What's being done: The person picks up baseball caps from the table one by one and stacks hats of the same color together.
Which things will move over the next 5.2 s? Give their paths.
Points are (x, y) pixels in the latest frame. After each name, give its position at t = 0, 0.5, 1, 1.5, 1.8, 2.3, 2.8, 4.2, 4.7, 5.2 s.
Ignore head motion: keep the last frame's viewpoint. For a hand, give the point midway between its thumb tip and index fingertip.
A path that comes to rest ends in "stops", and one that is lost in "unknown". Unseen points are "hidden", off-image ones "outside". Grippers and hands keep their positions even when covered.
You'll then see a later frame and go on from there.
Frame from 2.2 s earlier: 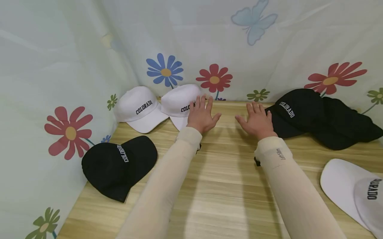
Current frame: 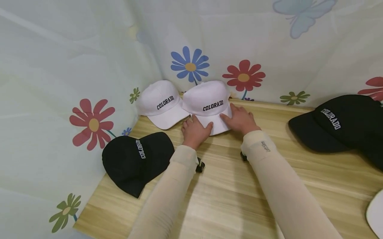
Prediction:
white baseball cap: (208, 105) (209, 106) (215, 106) (221, 112) (225, 121) (225, 138) (222, 158) (222, 170) (222, 171) (217, 171)
left hand: (204, 118) (205, 119) (208, 117) (213, 121) (214, 129) (211, 145) (208, 163) (209, 177) (208, 178) (198, 152)
right hand: (228, 110) (229, 108) (232, 113) (240, 120) (246, 129) (246, 148) (244, 167) (244, 184) (244, 182) (237, 165)

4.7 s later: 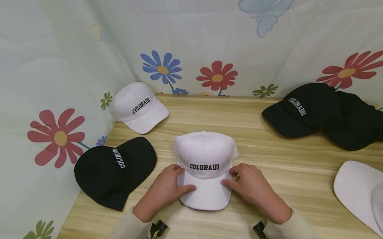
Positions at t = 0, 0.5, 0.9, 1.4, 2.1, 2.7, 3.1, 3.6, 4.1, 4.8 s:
white baseball cap: (139, 106) (139, 106) (139, 106) (139, 106) (139, 106) (139, 106) (138, 106) (138, 107) (139, 107) (147, 103)
left hand: (192, 177) (180, 153) (166, 128) (141, 111) (135, 112) (136, 114) (141, 116) (144, 121) (145, 121) (149, 117)
right hand: (228, 177) (219, 161) (193, 135) (175, 114) (175, 101) (176, 109) (174, 107) (170, 115) (165, 115) (172, 108)

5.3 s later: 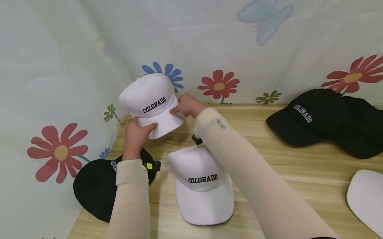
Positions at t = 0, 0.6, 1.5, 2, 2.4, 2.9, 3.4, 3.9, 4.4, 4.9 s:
white baseball cap: (151, 104) (160, 108) (173, 113) (181, 119) (188, 124) (194, 139) (196, 159) (202, 177) (204, 182) (204, 182)
left hand: (154, 121) (162, 123) (174, 129) (180, 134) (184, 139) (186, 151) (186, 169) (192, 184) (192, 187) (193, 189)
right hand: (177, 110) (187, 115) (198, 122) (207, 128) (213, 132) (222, 145) (226, 163) (230, 181) (231, 187) (231, 189)

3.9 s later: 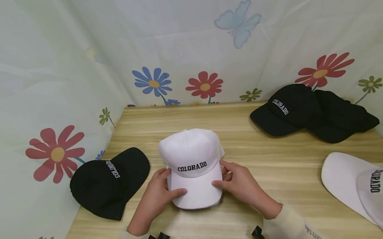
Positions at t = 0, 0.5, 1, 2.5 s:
left hand: (184, 176) (184, 179) (185, 181) (224, 168)
right hand: (218, 170) (219, 176) (219, 177) (277, 176)

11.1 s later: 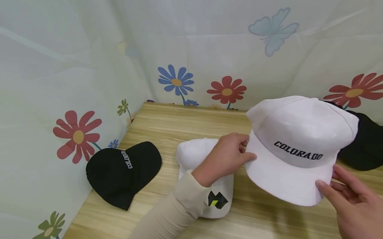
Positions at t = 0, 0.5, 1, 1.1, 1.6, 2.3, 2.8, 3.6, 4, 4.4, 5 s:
white baseball cap: (299, 149) (271, 146) (239, 145) (233, 145) (209, 149) (204, 167) (204, 175) (209, 174) (207, 170) stops
left hand: (251, 154) (232, 143) (207, 146) (201, 146) (183, 154) (185, 171) (186, 183) (190, 176) (188, 174) (175, 172) (159, 180)
right hand: (327, 171) (294, 165) (263, 159) (257, 158) (236, 161) (230, 177) (230, 186) (235, 185) (233, 178) (196, 173) (151, 155)

